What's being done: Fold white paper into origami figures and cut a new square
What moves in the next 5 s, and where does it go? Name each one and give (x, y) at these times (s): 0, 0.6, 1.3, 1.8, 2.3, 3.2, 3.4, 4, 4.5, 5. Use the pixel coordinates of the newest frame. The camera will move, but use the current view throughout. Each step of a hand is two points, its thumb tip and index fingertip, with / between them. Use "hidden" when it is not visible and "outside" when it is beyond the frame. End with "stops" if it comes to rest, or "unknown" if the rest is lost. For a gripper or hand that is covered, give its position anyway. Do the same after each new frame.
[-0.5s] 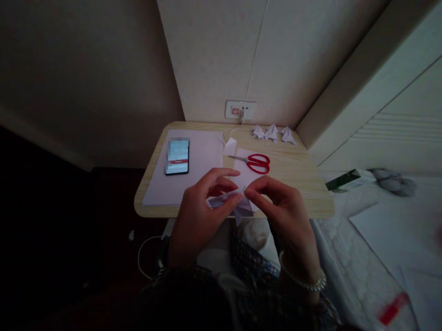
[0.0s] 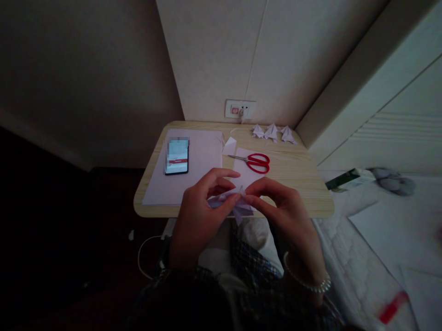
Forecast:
left hand: (238, 195)/(239, 178) (243, 197)/(243, 179) (244, 197)/(245, 181) (244, 198)/(244, 178) (242, 195)/(243, 177) (245, 198)/(249, 182) (243, 194)/(246, 184) (240, 186)/(241, 191) (241, 186)/(240, 190) (243, 183)/(242, 180)
right hand: (241, 197)/(245, 197) (242, 193)/(247, 197) (247, 187)/(247, 193) (248, 187)/(251, 196) (245, 189)/(249, 196) (251, 186)/(255, 198) (251, 186)/(252, 195) (244, 191)/(250, 195) (244, 192)/(249, 196) (249, 183)/(254, 190)

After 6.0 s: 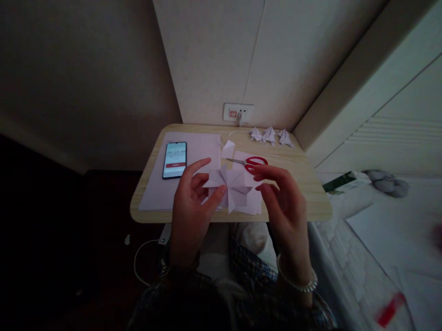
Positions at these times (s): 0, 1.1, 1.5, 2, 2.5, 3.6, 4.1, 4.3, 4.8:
partly folded white origami paper: (229, 187) (237, 186) (235, 183) (233, 184) (229, 186) (235, 188) (236, 202) (233, 195) (240, 198)
left hand: (227, 186)/(213, 162) (234, 188)/(228, 190) (233, 186)/(227, 191) (233, 185)/(231, 184) (232, 185)/(232, 184) (233, 189)/(231, 189) (236, 198)/(235, 194) (233, 190)/(230, 181) (241, 194)/(243, 188)
right hand: (261, 185)/(253, 171) (247, 188)/(246, 185) (246, 184)/(253, 172) (246, 185)/(247, 182) (245, 190)/(243, 188) (244, 188)/(248, 190) (243, 189)/(244, 187) (243, 188)/(247, 188) (245, 188)/(246, 191)

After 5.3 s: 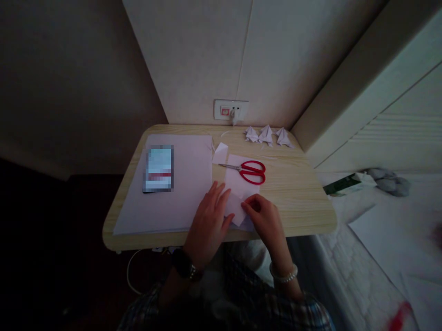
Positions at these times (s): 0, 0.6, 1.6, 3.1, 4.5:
left hand: (231, 212)/(233, 192) (241, 256)/(239, 210) (229, 233)/(235, 208) (222, 215)/(232, 203) (223, 214)/(234, 203)
right hand: (243, 203)/(245, 208) (244, 208)/(243, 205) (247, 214)/(241, 208) (247, 216)/(235, 206) (246, 217)/(236, 207)

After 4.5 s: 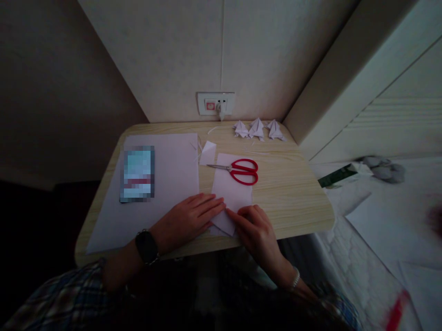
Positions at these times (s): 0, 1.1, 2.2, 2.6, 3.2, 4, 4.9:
left hand: (213, 220)/(224, 206) (212, 222)/(224, 212) (219, 240)/(223, 218) (215, 241)/(224, 228) (216, 236)/(223, 230) (216, 233)/(222, 229) (219, 233)/(223, 232)
right hand: (237, 221)/(226, 211) (234, 224)/(226, 218) (240, 228)/(228, 216) (236, 224)/(230, 224) stops

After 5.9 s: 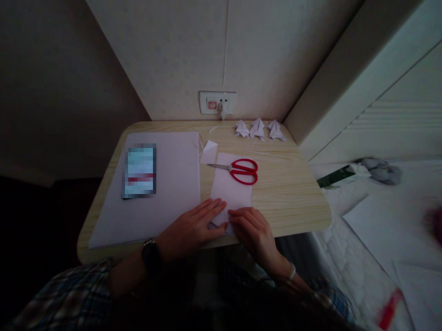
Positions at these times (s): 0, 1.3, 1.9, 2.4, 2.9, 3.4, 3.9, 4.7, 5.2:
left hand: (215, 228)/(225, 226) (211, 222)/(223, 212) (209, 223)/(223, 212) (211, 222)/(223, 213) (209, 221)/(223, 212) (203, 221)/(222, 212) stops
right hand: (233, 223)/(228, 224) (234, 224)/(227, 223) (238, 211)/(219, 203) (232, 207)/(220, 202) (235, 206)/(225, 202) (233, 207)/(222, 204) (232, 209)/(222, 203) (234, 203)/(224, 197) (227, 197)/(228, 198)

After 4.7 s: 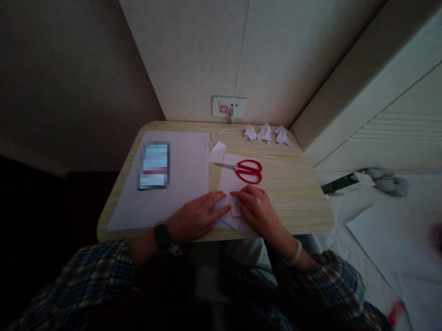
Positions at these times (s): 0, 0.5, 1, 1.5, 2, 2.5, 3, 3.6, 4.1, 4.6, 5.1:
partly folded white origami paper: (233, 212) (234, 212) (234, 212) (234, 213) (234, 212) (233, 213) (233, 210) (239, 201) (243, 216) (238, 219) (240, 215)
left hand: (210, 217)/(229, 207) (211, 217)/(229, 208) (213, 218)/(229, 208) (213, 218)/(230, 208) (213, 218)/(230, 208) (213, 218)/(230, 208) (213, 214)/(230, 205) (232, 193)/(235, 191) (245, 206)/(245, 205) (242, 203)/(246, 207) (244, 203)/(247, 201)
right hand: (240, 201)/(230, 194) (234, 195)/(234, 196) (232, 192)/(231, 193) (231, 190)/(231, 193) (234, 190)/(234, 193) (232, 193)/(230, 194) (234, 214)/(240, 205) (246, 209)/(241, 207) (256, 216)/(255, 215) (248, 215)/(250, 219) (248, 211)/(257, 224)

